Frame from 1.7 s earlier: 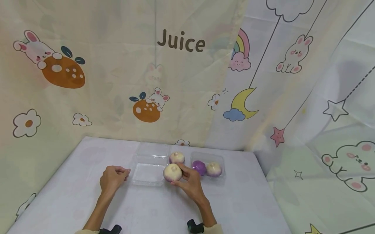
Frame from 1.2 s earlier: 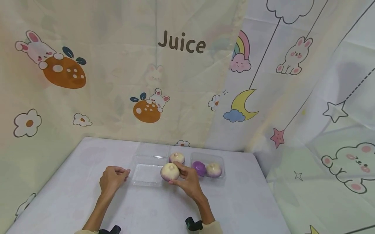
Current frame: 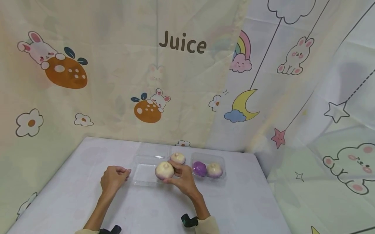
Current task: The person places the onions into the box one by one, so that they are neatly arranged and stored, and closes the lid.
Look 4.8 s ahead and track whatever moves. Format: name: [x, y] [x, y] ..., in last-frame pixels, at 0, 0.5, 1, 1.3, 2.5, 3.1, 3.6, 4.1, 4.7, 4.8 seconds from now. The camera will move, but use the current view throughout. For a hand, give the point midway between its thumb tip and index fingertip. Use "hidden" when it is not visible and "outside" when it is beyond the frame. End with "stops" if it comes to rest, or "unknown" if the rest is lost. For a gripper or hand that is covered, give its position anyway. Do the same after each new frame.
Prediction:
white and purple onion: [165, 171] [163, 171] [160, 172] [159, 172] [151, 170] [148, 170] stops
right hand: [167, 172] [165, 172] [162, 173] [161, 173] [153, 171] [149, 170] stops

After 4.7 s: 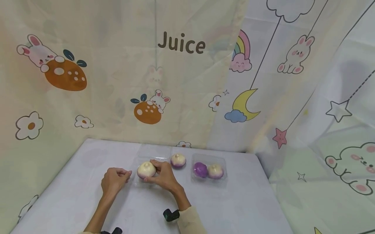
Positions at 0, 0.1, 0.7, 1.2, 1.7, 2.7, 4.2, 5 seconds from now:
right hand: [147, 171] [147, 171] [145, 171] [144, 172] [144, 173] [144, 177] [163, 162] [176, 156]

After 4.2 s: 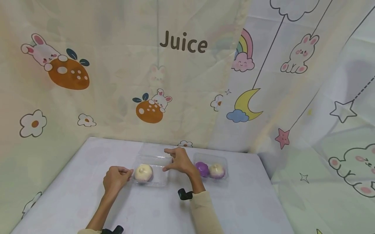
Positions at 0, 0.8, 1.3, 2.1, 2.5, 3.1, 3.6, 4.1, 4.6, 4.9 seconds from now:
right hand: [164, 161] [177, 156] [181, 155] [182, 158] [182, 163] [179, 161] [180, 160] stops

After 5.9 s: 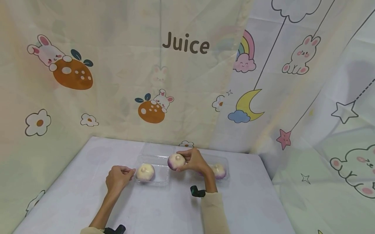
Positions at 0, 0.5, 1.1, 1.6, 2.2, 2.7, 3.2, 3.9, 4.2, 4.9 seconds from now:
white and purple onion: [176, 162] [174, 165] [172, 164] [168, 166] [165, 168] [164, 168] stops
right hand: [177, 162] [175, 165] [173, 165] [169, 167] [166, 168] [164, 169] [164, 168] [164, 169] stops

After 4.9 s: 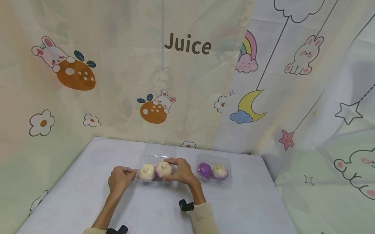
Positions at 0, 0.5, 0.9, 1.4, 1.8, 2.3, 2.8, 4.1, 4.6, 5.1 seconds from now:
right hand: [164, 171] [164, 170] [163, 171] [164, 170] [163, 171] [163, 172] [163, 172] [178, 149] [178, 154] [178, 153]

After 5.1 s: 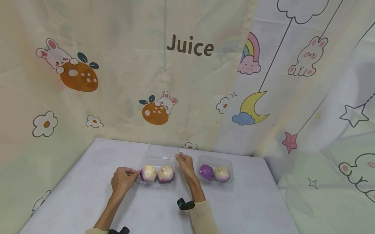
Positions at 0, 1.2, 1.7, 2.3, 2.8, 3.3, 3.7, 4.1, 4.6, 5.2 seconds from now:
left hand: [139, 175] [138, 175] [138, 175] [138, 175] [138, 175] [138, 175] [137, 174] [133, 170] [137, 171] [137, 175]
right hand: [179, 155] [182, 152] [184, 152] [182, 154] [181, 157] [180, 159] [179, 160] [178, 162] [178, 165] [181, 163]

